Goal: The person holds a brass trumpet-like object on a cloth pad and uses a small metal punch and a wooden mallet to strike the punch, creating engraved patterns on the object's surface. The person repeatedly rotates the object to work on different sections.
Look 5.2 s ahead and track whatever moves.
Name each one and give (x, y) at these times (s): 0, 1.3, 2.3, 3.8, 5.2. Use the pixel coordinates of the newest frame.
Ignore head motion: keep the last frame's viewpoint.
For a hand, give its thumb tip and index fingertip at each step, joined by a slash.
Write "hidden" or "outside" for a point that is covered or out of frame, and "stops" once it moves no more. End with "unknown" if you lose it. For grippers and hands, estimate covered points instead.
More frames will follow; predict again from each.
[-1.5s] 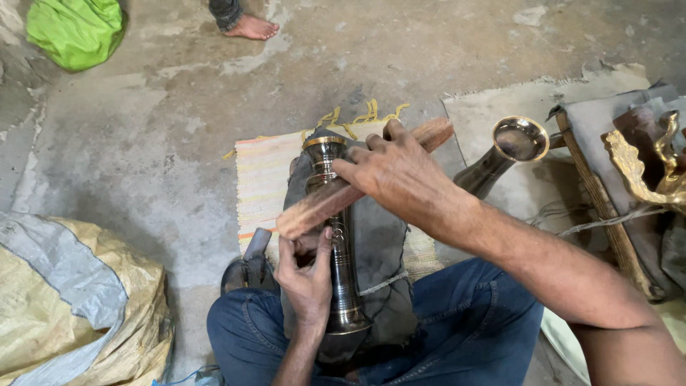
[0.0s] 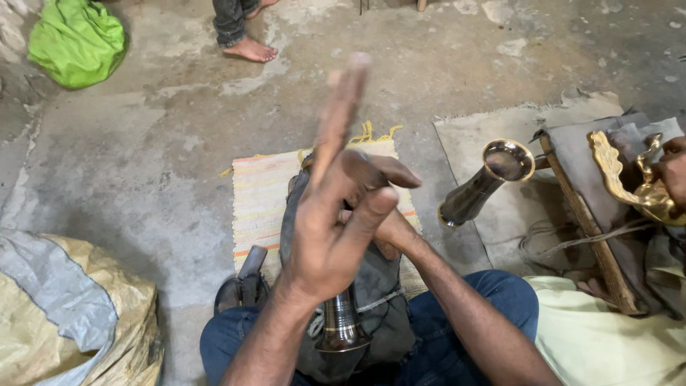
dark engraved brass vase: (340, 306) (338, 255) (341, 259) (339, 265) (339, 265)
wooden mallet stick: (388, 177) (368, 201) (370, 179) (377, 169) (407, 212)
small metal punch: (343, 107) (296, 219) (308, 202) (316, 204) (348, 213)
left hand: (387, 196)/(405, 190) (301, 225)/(304, 219) (324, 205)/(314, 191) (331, 213)/(320, 198) (352, 226)/(360, 203)
right hand: (329, 213)/(321, 193) (351, 228)/(361, 187) (365, 206)/(371, 173) (383, 179)/(382, 161) (410, 213)/(420, 201)

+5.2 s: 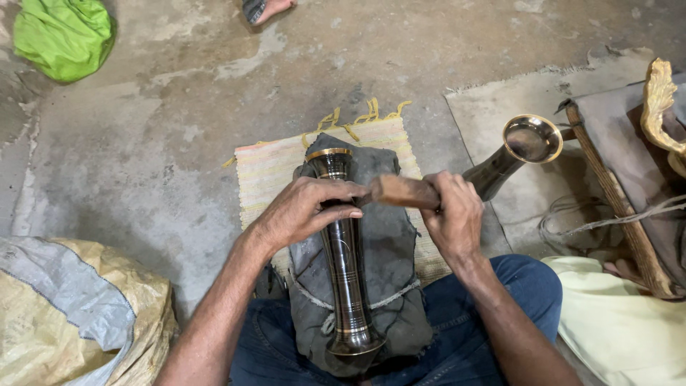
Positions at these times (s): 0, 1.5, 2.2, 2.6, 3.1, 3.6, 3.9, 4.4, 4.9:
wooden mallet stick: (416, 194) (351, 132) (363, 136) (375, 147) (393, 150) (420, 182) (440, 195) (421, 211) (416, 214)
small metal punch: (352, 200) (303, 212) (309, 196) (320, 194) (337, 189) (371, 189) (382, 190) (381, 203) (365, 191)
left hand: (357, 215)/(364, 189) (319, 205)/(301, 204) (326, 200)/(310, 196) (336, 202)/(320, 192) (353, 201)/(341, 179) (370, 203)/(370, 178) (377, 208)/(383, 185) (375, 216)/(383, 195) (367, 207)/(370, 182)
right hand: (419, 195)/(429, 181) (342, 136)/(318, 127) (362, 141)/(346, 127) (381, 151)/(369, 128) (404, 171)/(407, 146) (420, 191)/(430, 174) (419, 208)/(431, 196) (419, 214)/(431, 207) (416, 219)/(430, 209)

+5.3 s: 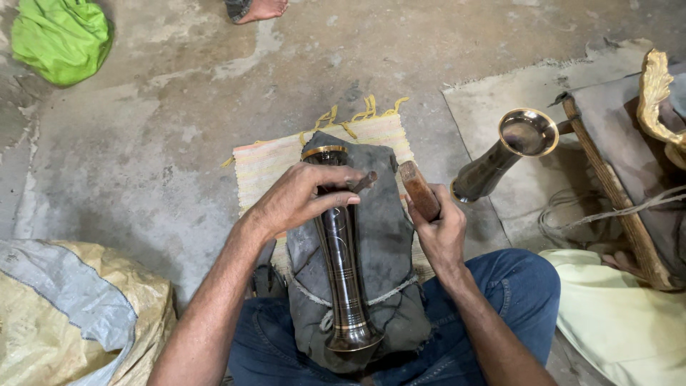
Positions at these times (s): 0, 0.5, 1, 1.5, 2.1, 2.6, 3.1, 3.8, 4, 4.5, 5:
wooden mallet stick: (421, 194) (422, 192) (388, 149) (364, 135) (360, 129) (366, 131) (370, 138) (410, 147) (437, 170) (414, 204) (420, 190)
small metal punch: (358, 183) (367, 193) (326, 178) (310, 190) (312, 187) (313, 186) (317, 186) (341, 188) (360, 191) (367, 208) (344, 189)
left hand: (355, 201)/(360, 174) (357, 208)/(365, 187) (335, 192)/(327, 168) (322, 192)/(305, 175) (324, 198)/(306, 181) (327, 197)/(310, 179) (333, 202)/(318, 184) (349, 205)/(342, 178) (358, 211)/(359, 186) (362, 219)/(369, 199) (346, 210)/(350, 184)
right hand: (407, 198)/(421, 189) (421, 188)/(433, 189) (403, 161)/(409, 140) (365, 136)/(350, 120) (367, 134)/(350, 113) (370, 138)/(360, 119) (378, 147)/(364, 123) (411, 181)/(416, 159) (414, 196)/(425, 180) (422, 207)/(430, 195) (424, 199)/(431, 181)

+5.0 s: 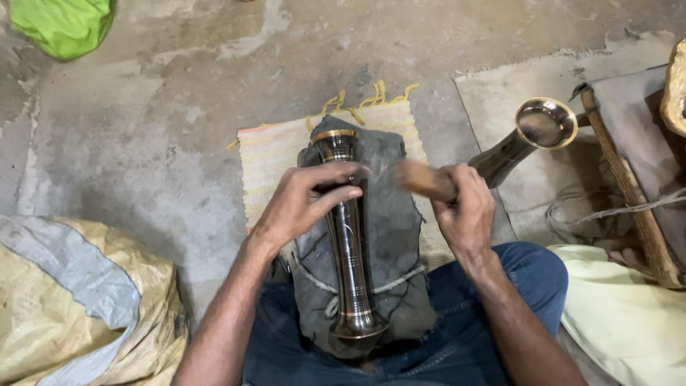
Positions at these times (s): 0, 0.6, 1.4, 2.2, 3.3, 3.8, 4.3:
wooden mallet stick: (431, 182) (457, 167) (421, 179) (349, 126) (322, 143) (369, 155) (413, 170)
small metal punch: (355, 177) (363, 182) (356, 183) (310, 187) (307, 222) (319, 182) (346, 170)
left hand: (357, 199)/(361, 173) (358, 202)/(364, 176) (354, 202)/(358, 176) (322, 192)/(308, 173) (314, 213)/(297, 217) (327, 186)/(318, 169) (350, 190)/(349, 161)
right hand: (434, 191)/(442, 174) (428, 179)/(440, 165) (424, 181)/(435, 166) (341, 131)/(332, 113) (315, 161)/(282, 150) (384, 166)/(374, 135) (417, 181)/(428, 157)

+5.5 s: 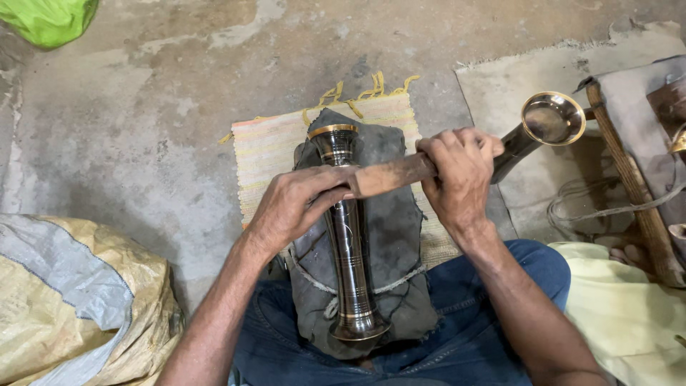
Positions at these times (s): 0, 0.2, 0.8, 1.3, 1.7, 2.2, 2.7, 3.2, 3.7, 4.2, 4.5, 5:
wooden mallet stick: (416, 168) (405, 157) (383, 130) (335, 105) (317, 104) (320, 117) (328, 114) (372, 117) (392, 115) (416, 168) (452, 183) (445, 199)
small metal punch: (345, 188) (335, 186) (317, 178) (297, 183) (289, 192) (300, 184) (304, 190) (309, 190) (335, 168) (358, 174) (372, 182) (377, 203)
left hand: (349, 199)/(353, 174) (343, 195)/(341, 170) (331, 187)/(320, 162) (305, 186)/(294, 174) (297, 192)/(286, 188) (317, 190)/(300, 183) (317, 191)/(298, 188) (325, 190)/(308, 182) (349, 182)/(337, 157) (365, 190)/(365, 162) (367, 200)/(373, 172) (366, 217)/(379, 196)
right hand: (428, 163)/(426, 146) (420, 158)/(415, 137) (384, 135)/(378, 110) (326, 118)/(312, 97) (303, 120)/(287, 107) (316, 117)/(296, 106) (337, 123)/(315, 97) (368, 118)/(349, 102) (412, 143)/(407, 116) (423, 172)/(435, 156) (429, 179)/(441, 174) (425, 191)/(438, 192)

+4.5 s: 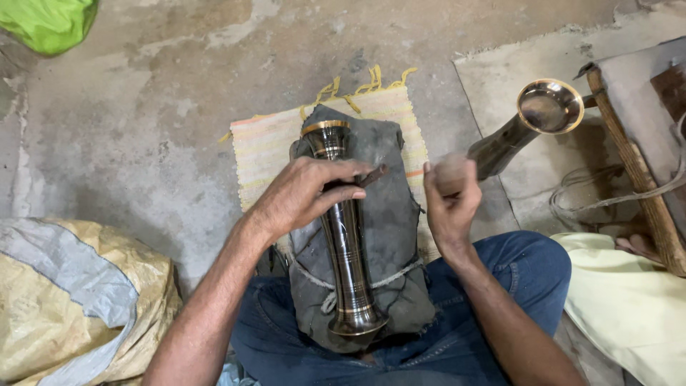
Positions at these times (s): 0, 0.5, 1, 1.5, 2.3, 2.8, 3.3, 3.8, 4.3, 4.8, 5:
wooden mallet stick: (450, 177) (443, 193) (360, 168) (377, 162) (350, 156) (404, 170) (426, 198) (436, 196) (409, 183) (349, 150) (341, 155)
small metal punch: (367, 178) (373, 199) (270, 154) (301, 204) (305, 222) (331, 201) (373, 204) (373, 209) (352, 201) (312, 211) (308, 219)
left hand: (362, 196)/(368, 168) (361, 213)/(374, 192) (272, 152)/(267, 137) (313, 205)/(303, 197) (326, 218)/(306, 212) (347, 215)/(337, 187) (367, 222)/(374, 196) (365, 227)/(375, 201) (358, 220)/(358, 193) (327, 219)/(311, 205) (321, 221)/(305, 215)
right hand: (427, 173)/(439, 167) (423, 186)/(436, 186) (347, 194)/(360, 159) (369, 193)/(385, 160) (360, 156)/(332, 133) (413, 181)/(410, 152) (422, 206)/(435, 198) (427, 204)/(441, 194) (419, 192)/(429, 173) (366, 153)/(345, 134) (358, 151)/(329, 140)

